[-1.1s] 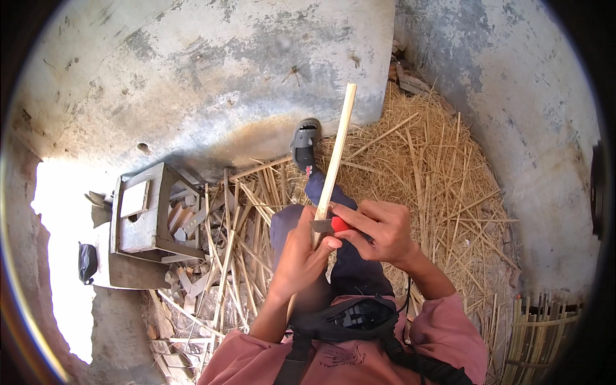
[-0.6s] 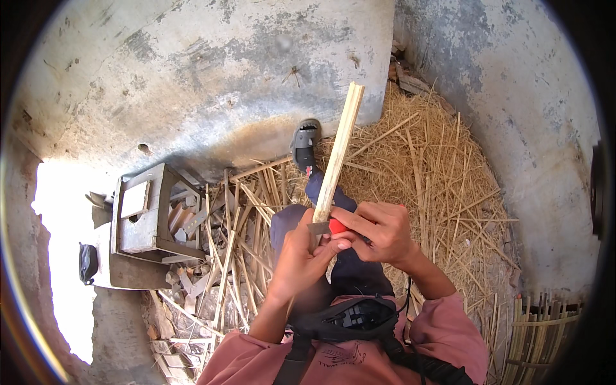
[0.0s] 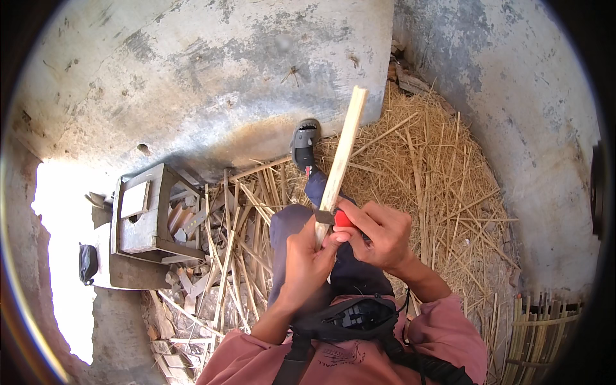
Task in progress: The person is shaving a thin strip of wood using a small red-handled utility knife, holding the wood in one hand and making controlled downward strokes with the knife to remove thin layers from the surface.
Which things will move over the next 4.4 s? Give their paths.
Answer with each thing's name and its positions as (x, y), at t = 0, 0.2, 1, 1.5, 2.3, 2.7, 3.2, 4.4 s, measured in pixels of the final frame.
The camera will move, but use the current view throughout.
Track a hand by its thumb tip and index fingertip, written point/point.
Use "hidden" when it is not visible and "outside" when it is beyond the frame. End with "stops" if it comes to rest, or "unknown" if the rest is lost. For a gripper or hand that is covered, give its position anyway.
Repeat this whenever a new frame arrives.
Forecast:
thin wooden strip: (328, 200) (325, 198) (325, 199) (321, 198) (321, 198) (315, 200) (315, 200) (322, 201)
red-handled utility knife: (341, 218) (338, 215) (333, 221) (335, 218) (334, 212) (347, 202) (334, 220) (334, 223)
left hand: (348, 232)/(332, 215) (347, 230)/(332, 215) (333, 226)/(328, 218) (332, 226)/(327, 220) (329, 220)/(325, 218) (325, 222)/(321, 221) (326, 227)/(322, 210) (339, 233)/(327, 205)
right hand: (342, 226)/(336, 200) (339, 223)/(335, 196) (334, 229)/(334, 204) (336, 225)/(334, 199) (332, 222)/(335, 196) (338, 214)/(339, 188) (334, 228)/(331, 203) (336, 231)/(331, 208)

